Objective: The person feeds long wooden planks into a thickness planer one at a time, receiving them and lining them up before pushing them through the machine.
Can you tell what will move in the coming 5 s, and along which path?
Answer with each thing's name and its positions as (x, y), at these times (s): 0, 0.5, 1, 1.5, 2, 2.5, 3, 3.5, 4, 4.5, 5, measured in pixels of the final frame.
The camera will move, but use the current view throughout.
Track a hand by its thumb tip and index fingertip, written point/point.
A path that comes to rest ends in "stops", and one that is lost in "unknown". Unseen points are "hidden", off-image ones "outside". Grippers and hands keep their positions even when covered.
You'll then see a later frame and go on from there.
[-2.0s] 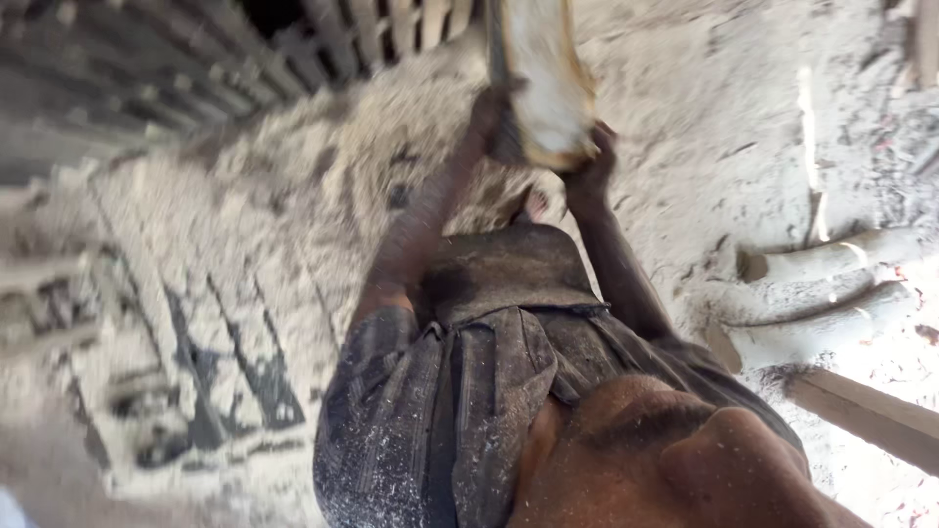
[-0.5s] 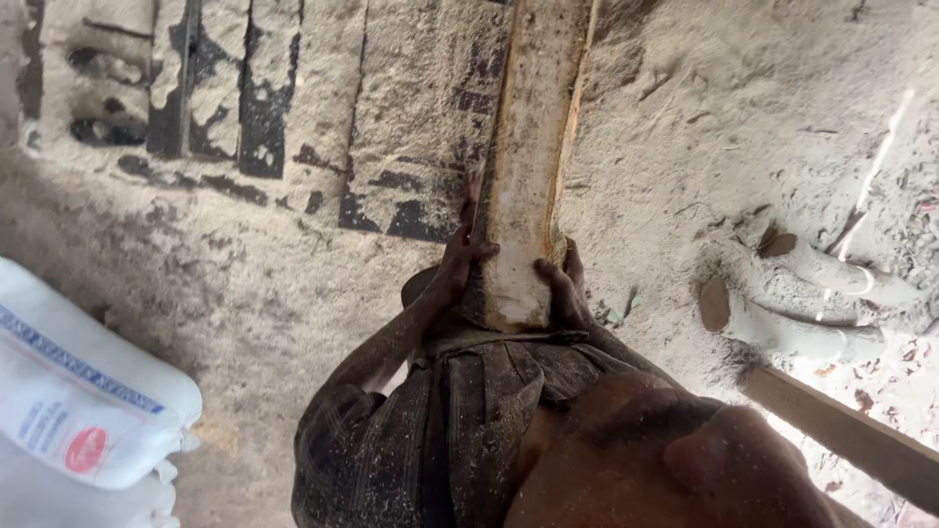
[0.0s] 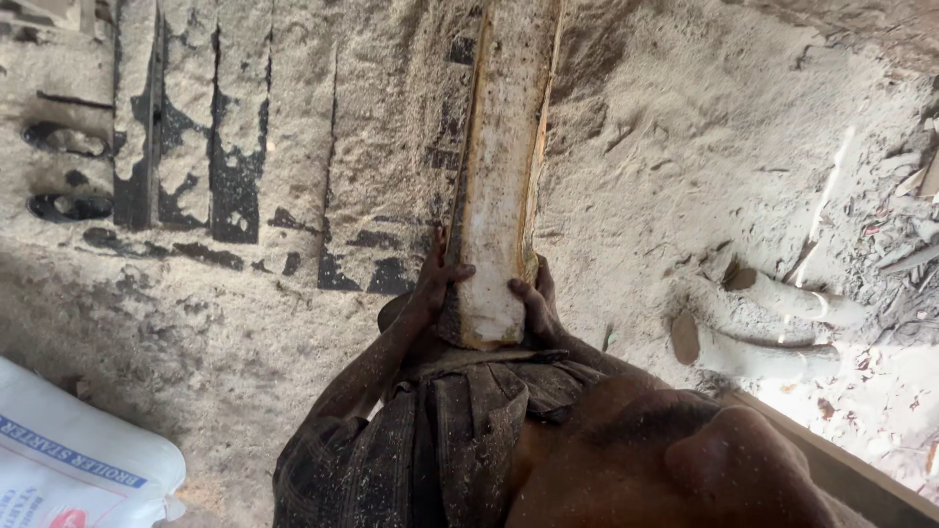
pale thick plank with a knot near its end: (503, 173) (490, 137) (468, 111) (472, 73) (481, 57) (488, 58) (504, 53) (559, 45) (604, 8) outside outside
left hand: (470, 266)/(444, 222) (450, 259)/(441, 227) (432, 238)/(426, 208) (436, 202)/(431, 177) (443, 178)/(440, 154) (450, 184)/(448, 153) (466, 180)/(460, 139) (519, 160)/(516, 126) (566, 117)/(531, 43) (509, 118)/(511, 33) outside
right hand: (513, 282)/(520, 249) (494, 261)/(509, 222) (473, 243)/(489, 209) (477, 211)/(495, 178) (484, 193)/(503, 158) (489, 198)/(515, 162) (511, 189)/(535, 152) (563, 172)/(588, 128) (598, 153)/(641, 80) (582, 75)/outside outside

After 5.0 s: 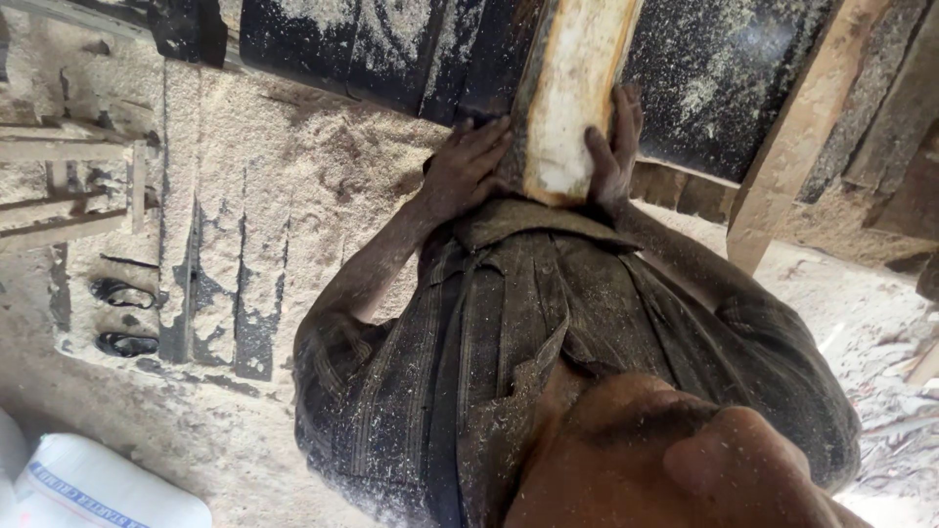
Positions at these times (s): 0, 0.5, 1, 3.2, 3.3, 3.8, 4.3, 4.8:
pale thick plank with a knot near its end: (572, 100) (582, 24) hidden (754, 152) (754, 152) (677, 145) (548, 265) (500, 394)
thin brown board with a pointed end: (800, 129) (800, 129) (636, 125) (501, 14) hidden hidden hidden hidden
left hand: (507, 187)/(508, 137) (532, 29)/outside (617, 181)/(589, 112) (498, 50)/outside (516, 36)/outside (579, 120)/(558, 87) (515, 320)/(507, 284) (469, 492)/(470, 427)
right hand: (590, 131)/(618, 86) outside (633, 72)/(716, 50) (560, 10)/outside (665, 55)/(733, 26) (681, 139)/(686, 120) (576, 200)/(557, 189) (514, 360)/(527, 317)

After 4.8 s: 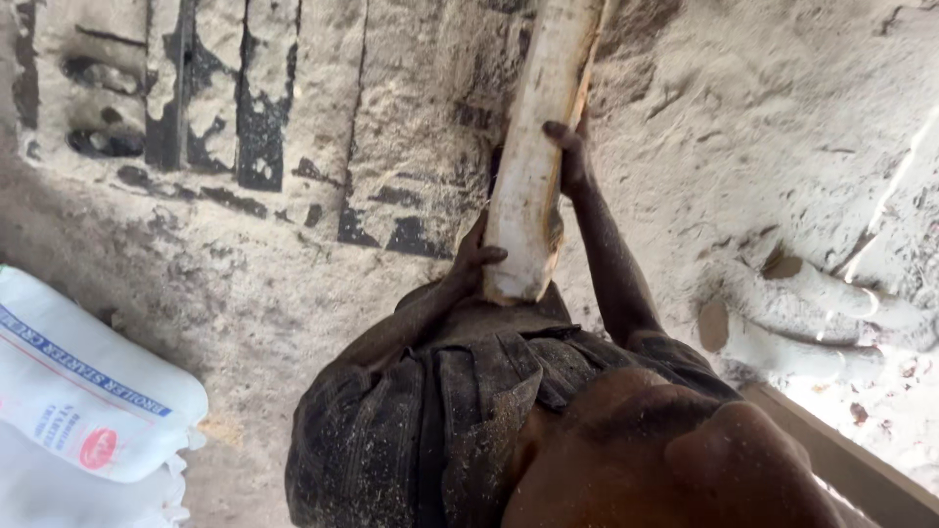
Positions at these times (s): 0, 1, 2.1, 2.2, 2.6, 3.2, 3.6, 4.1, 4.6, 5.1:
pale thick plank with a knot near its end: (538, 150) (536, 156) (548, 151) (553, 135) (587, 79) (604, 85) (618, 20) outside outside outside
left hand: (501, 258)/(502, 210) (496, 294)/(486, 236) (499, 302)/(489, 237) (500, 288)/(494, 230) (531, 242)/(526, 185) (542, 246)/(538, 176) (557, 195)/(552, 129) (563, 97)/(559, 37) outside outside
right hand: (553, 134)/(571, 94) (543, 160)/(567, 125) (551, 168)/(577, 112) (557, 152)/(584, 106) (588, 92)/(616, 52) (624, 85)/(659, 47) (606, 154)/(640, 100) (607, 85)/(632, 25) outside outside

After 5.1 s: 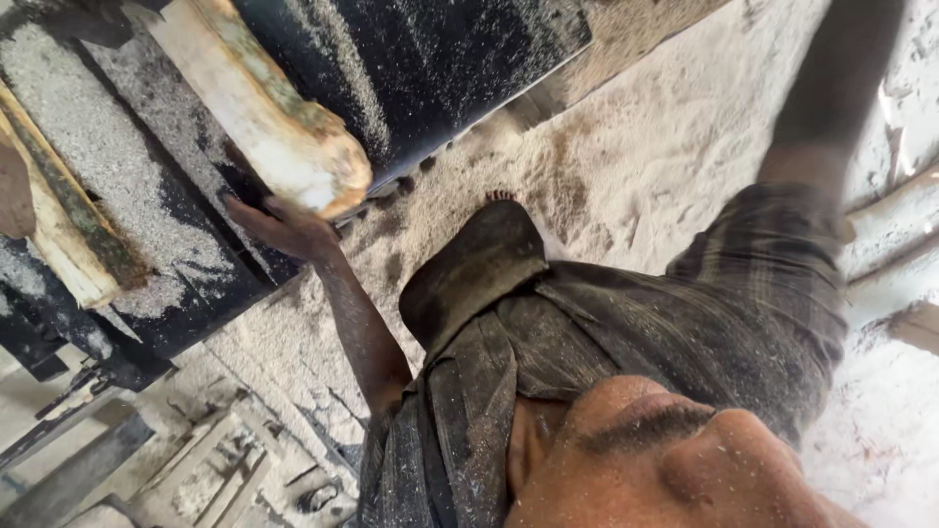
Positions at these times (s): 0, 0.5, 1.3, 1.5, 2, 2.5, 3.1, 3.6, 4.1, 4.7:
pale thick plank with a knot near its end: (264, 110) hidden hidden hidden hidden hidden (727, 213) stops
tan plank with a gray-green bark edge: hidden hidden (484, 317) (489, 365) (511, 439) (524, 449) (561, 485) (547, 451) (526, 419) (486, 363)
left hand: (266, 199)/(227, 197) (385, 105)/(347, 96) (498, 364)/(479, 332) (522, 437)/(502, 395) outside/(527, 478) outside/(548, 496) outside outside/(569, 502) outside/(550, 470) (575, 478)/(512, 415)
right hand: (480, 103)/(506, 36) (493, 56)/outside (469, 293)/(473, 234) (481, 345)/(479, 301) (514, 461)/(495, 380) (525, 476)/(514, 385) outside/(565, 442) (571, 520)/(554, 418) (547, 461)/(534, 377) (524, 413)/(518, 342)

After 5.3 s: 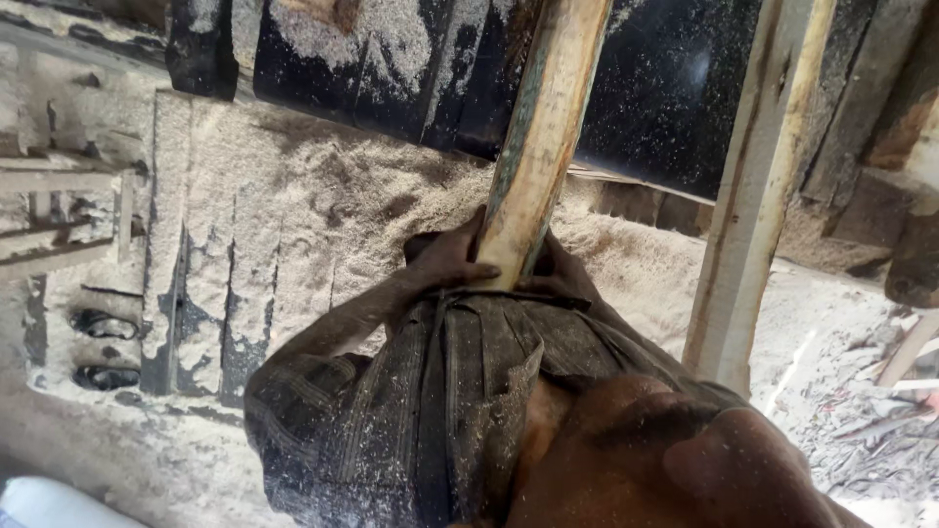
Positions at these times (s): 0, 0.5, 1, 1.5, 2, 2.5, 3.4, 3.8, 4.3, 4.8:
pale thick plank with a knot near its end: (759, 194) (759, 194) (759, 194) (592, 193) (488, 358) (462, 450) (475, 430) (469, 409) (478, 344) (497, 288)
tan plank with a gray-green bark edge: (544, 144) (542, 81) outside hidden hidden hidden hidden hidden hidden (734, 162)
left hand: (500, 272)/(487, 201) (486, 172)/(486, 128) (524, 15)/outside (573, 204)/(577, 197) (456, 415)/(463, 374) outside/(437, 488) outside/(445, 480) outside/(437, 452) (457, 478)/(447, 407) (471, 423)/(461, 362)
right hand: (521, 283)/(541, 226) (533, 167)/(552, 109) (730, 183)/(790, 170) (586, 170)/(581, 162) (483, 254)/(536, 214) (447, 381)/(506, 314) (458, 389)/(519, 322) (456, 366)/(513, 302) (464, 302)/(522, 249) (484, 252)/(539, 206)

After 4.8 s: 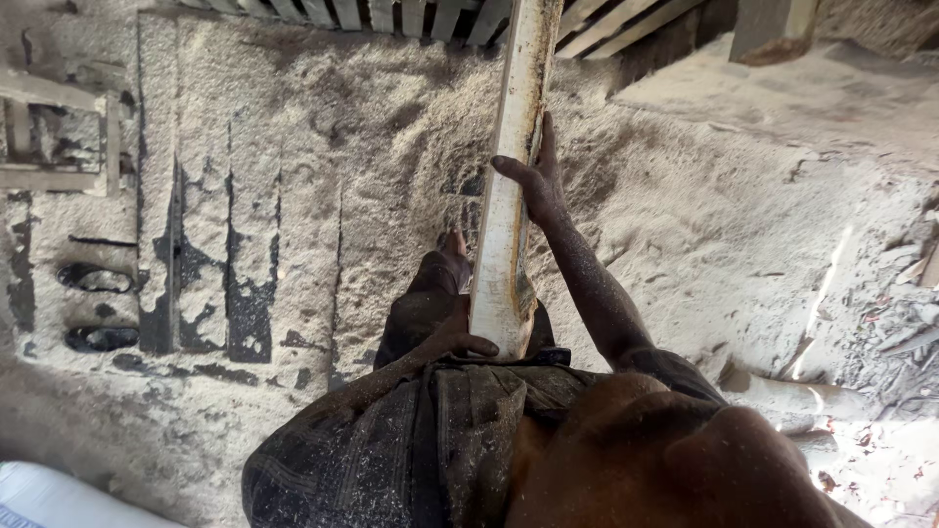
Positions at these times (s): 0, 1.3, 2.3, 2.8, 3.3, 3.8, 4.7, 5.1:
pale thick plank with a knot near its end: (514, 179) (534, 30) hidden hidden hidden hidden (737, 143) (737, 143)
tan plank with a gray-green bark edge: (773, 29) (773, 29) outside (533, 103) (492, 224) (493, 218) (483, 273) (477, 237)
left hand: (492, 347)/(477, 291) (523, 184)/(503, 99) outside (505, 188)/(502, 164) (480, 357)/(458, 304) (479, 340)/(472, 290) (463, 440)/(448, 365) (463, 401)/(450, 333)
right hand: (494, 161)/(550, 110) (536, 185)/(569, 104) outside (514, 95)/(572, 70) (486, 206)/(531, 153) (485, 181)/(535, 135) (459, 290)/(522, 218) (456, 252)/(520, 187)

